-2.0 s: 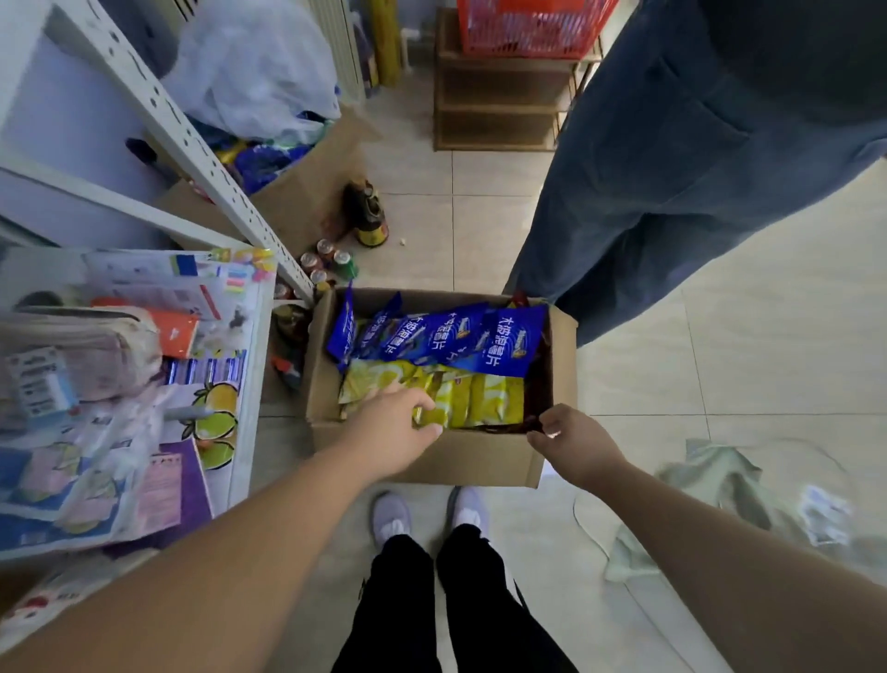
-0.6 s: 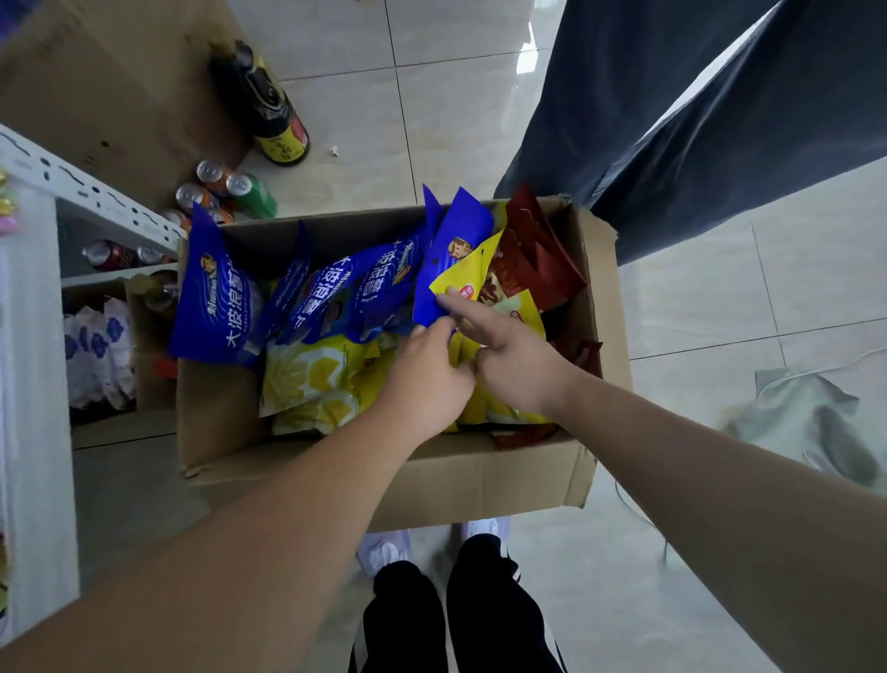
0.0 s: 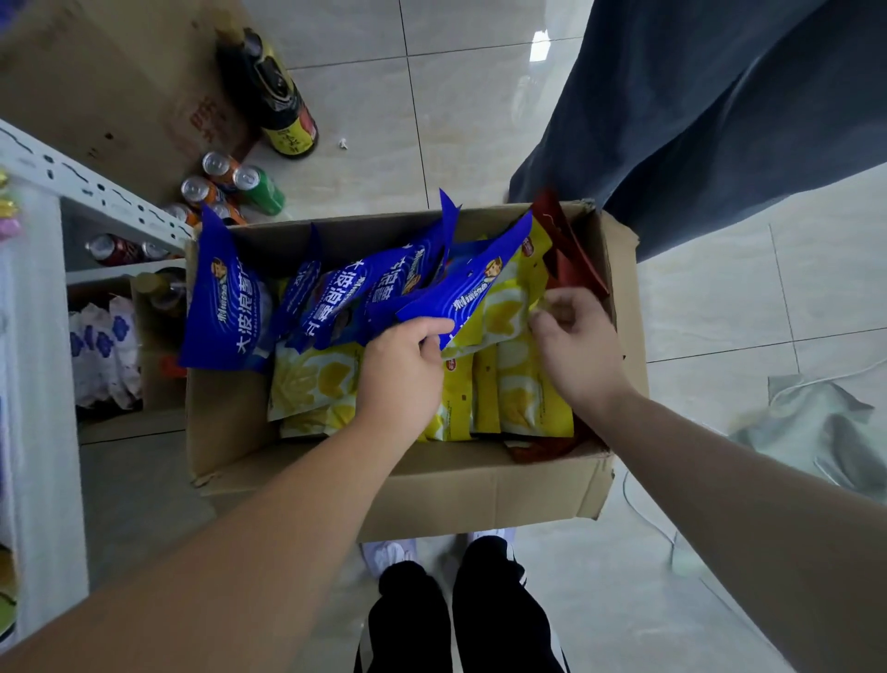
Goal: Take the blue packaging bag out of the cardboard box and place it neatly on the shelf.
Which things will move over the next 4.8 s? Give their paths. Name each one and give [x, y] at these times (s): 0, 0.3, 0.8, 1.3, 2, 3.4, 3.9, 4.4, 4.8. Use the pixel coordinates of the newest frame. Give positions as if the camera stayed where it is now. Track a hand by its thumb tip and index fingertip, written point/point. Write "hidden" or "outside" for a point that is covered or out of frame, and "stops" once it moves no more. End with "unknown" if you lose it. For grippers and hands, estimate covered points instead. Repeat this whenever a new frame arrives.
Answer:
blue chip bag: [464, 289] [461, 287] [471, 315] [469, 315] [218, 249] hidden hidden hidden hidden
left hand: [434, 334]/[450, 319] [439, 333]/[453, 324] [394, 319]/[348, 260] [378, 286]/[372, 311] unknown
right hand: [537, 312]/[542, 298] [497, 282]/[520, 205] [511, 286]/[526, 294] [520, 290]/[534, 299] unknown

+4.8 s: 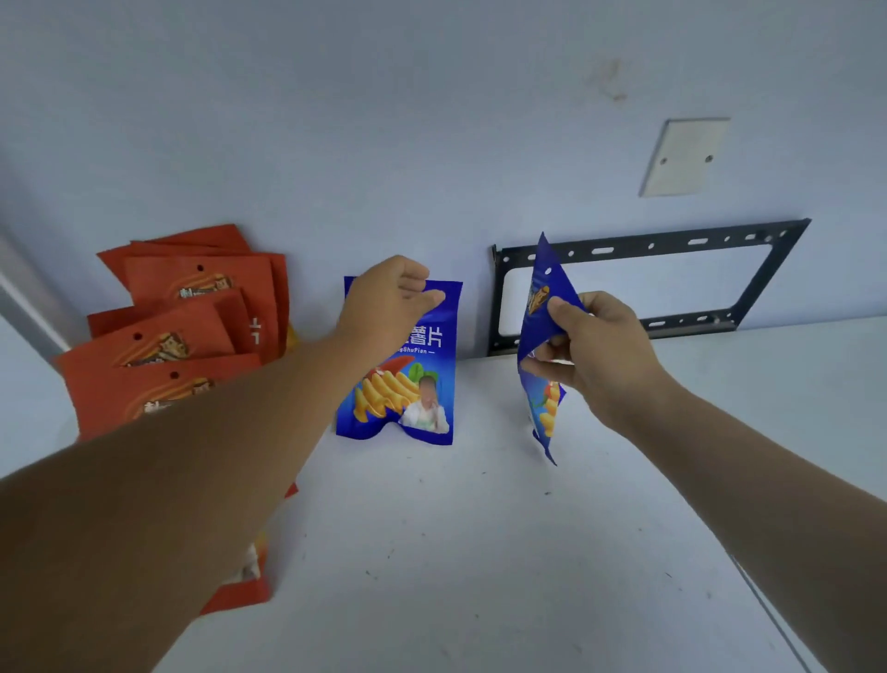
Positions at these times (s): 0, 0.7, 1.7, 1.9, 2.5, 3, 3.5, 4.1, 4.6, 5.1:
blue chip bag: [543, 347] [521, 359] [430, 337] [429, 349] [416, 338] [403, 317] [411, 318] [392, 303] stops
blue chip bag: [402, 361] [398, 359] [331, 292] [330, 283] [322, 273] [316, 276] [317, 279] [313, 272] [313, 272] hidden
left hand: [440, 295]/[423, 279] [359, 347]/[358, 353] [341, 309]/[353, 313] [361, 311]/[362, 315] [347, 323]/[345, 315] [351, 321]/[343, 313] [356, 340]/[347, 335] [406, 373]/[404, 367] [667, 482]/[651, 458] outside
right hand: [548, 299]/[551, 305] [488, 306]/[496, 315] [365, 253]/[359, 255] [357, 265]/[376, 274] [425, 297]/[464, 284] [413, 353]/[429, 363] [425, 340]/[448, 346] [477, 380]/[487, 381] [712, 506]/[716, 503] outside

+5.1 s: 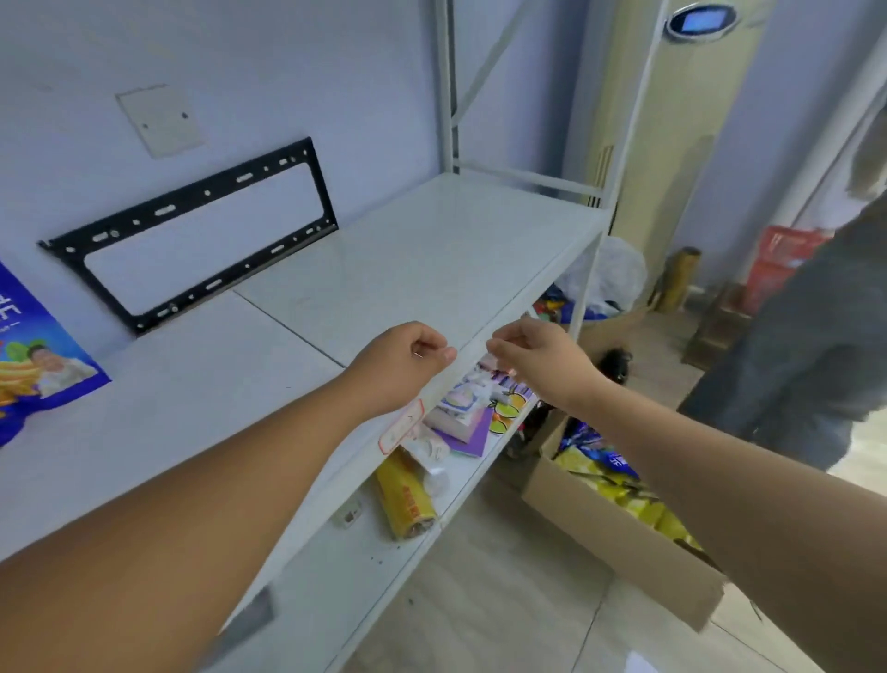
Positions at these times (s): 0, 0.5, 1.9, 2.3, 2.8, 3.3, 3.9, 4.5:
blue chip bag: hidden [628, 456] [628, 456] [635, 459] [631, 466] [684, 425] [815, 235] [849, 99]
blue chip bag: hidden [606, 433] [606, 433] [625, 430] [595, 446] [647, 421] [714, 253] [693, 141]
left hand: [452, 348]/[445, 342] [628, 377]/[620, 373] [617, 399]/[630, 402] [618, 421]/[632, 439] [626, 435]/[629, 437] [670, 392]/[668, 391] [764, 197]/[760, 200] [813, 4]/[808, 11]
right hand: [488, 339]/[492, 344] [693, 374]/[689, 388] [663, 436]/[664, 453] [635, 459]/[637, 474] [631, 467]/[633, 473] [680, 428]/[684, 433] [865, 195]/[867, 204] outside

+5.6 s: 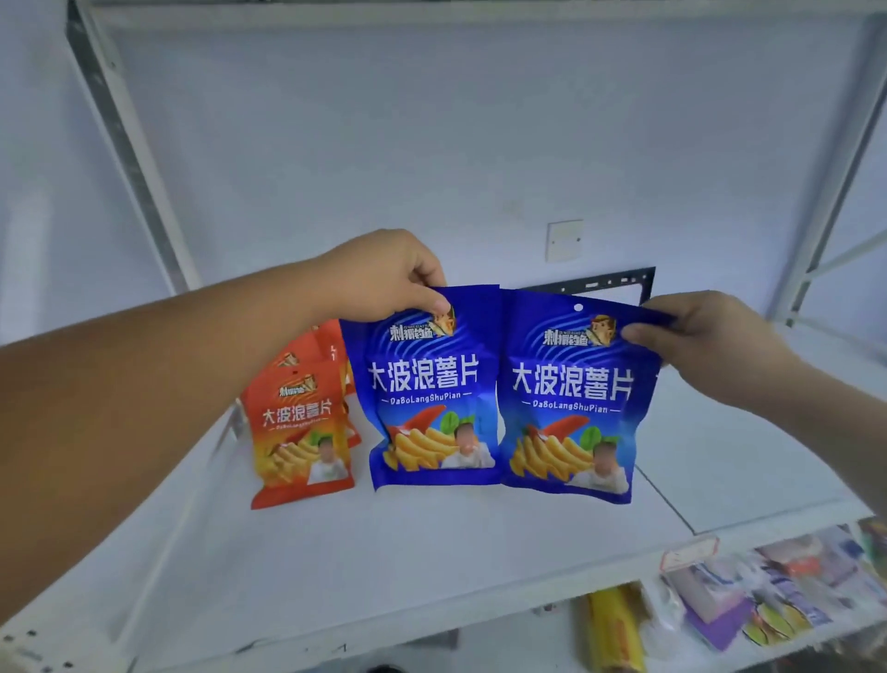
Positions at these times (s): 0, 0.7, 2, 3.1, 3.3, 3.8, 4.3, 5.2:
blue chip bag: [575, 393] [536, 366] [518, 362] [425, 374] [425, 378] [427, 389] [419, 418] [419, 418]
blue chip bag: [427, 386] [428, 358] [424, 348] [463, 393] stops
left hand: [447, 306]/[438, 308] [436, 319]/[429, 315] [429, 310]/[425, 305] [373, 326]/[372, 323] [369, 340]/[367, 336] [372, 350]/[372, 347] [385, 349]/[383, 345] [564, 371]/[562, 365]
right hand: [628, 329]/[632, 338] [565, 330]/[572, 338] [540, 323]/[546, 327] [437, 326]/[442, 329] [432, 328]/[439, 330] [435, 334]/[444, 339] [443, 331]/[453, 334] [606, 383]/[611, 381]

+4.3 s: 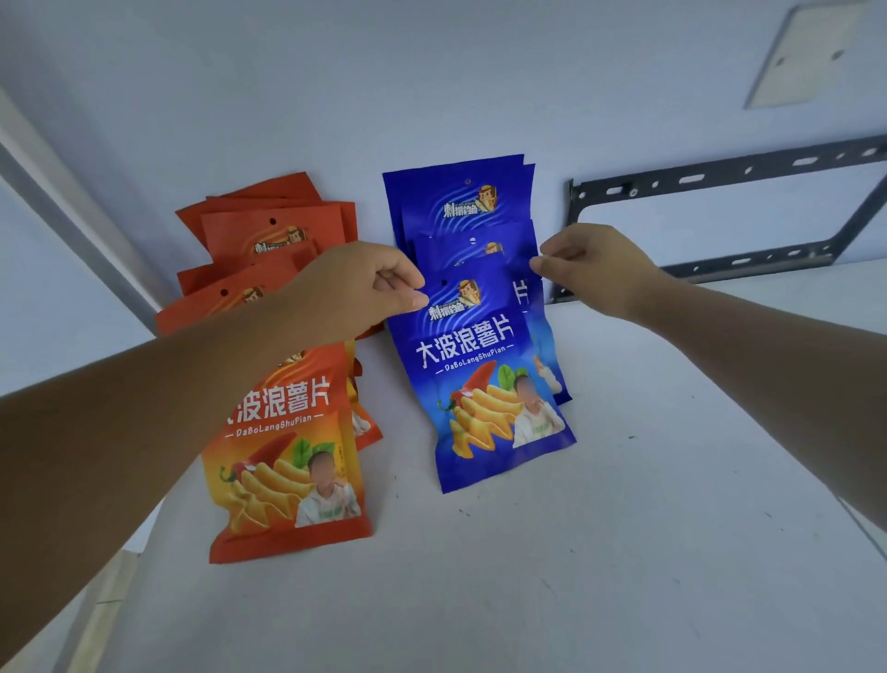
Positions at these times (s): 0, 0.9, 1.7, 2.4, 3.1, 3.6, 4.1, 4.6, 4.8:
left hand: [424, 296]/[420, 282] [857, 411]/[841, 386] unknown
right hand: [535, 254]/[549, 258] outside unknown

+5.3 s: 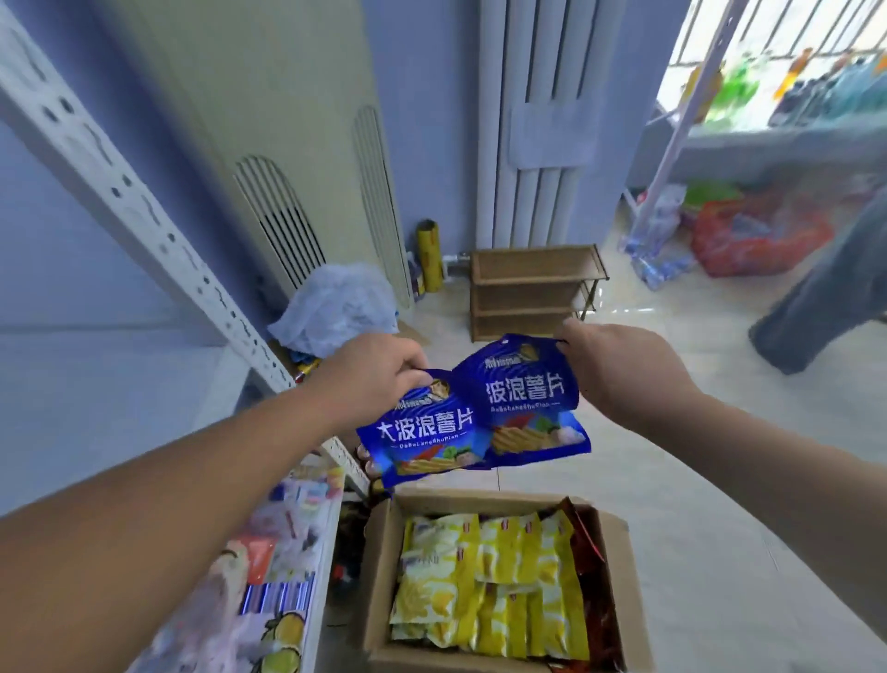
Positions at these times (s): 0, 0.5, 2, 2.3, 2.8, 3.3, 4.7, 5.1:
blue chip bag: [423, 427] [229, 348] hidden hidden hidden hidden hidden hidden
blue chip bag: [524, 400] [403, 245] hidden hidden hidden hidden hidden hidden
left hand: [431, 375]/[428, 377] [62, 184]/[71, 191] unknown
right hand: [548, 360]/[564, 345] outside/[452, 39] unknown

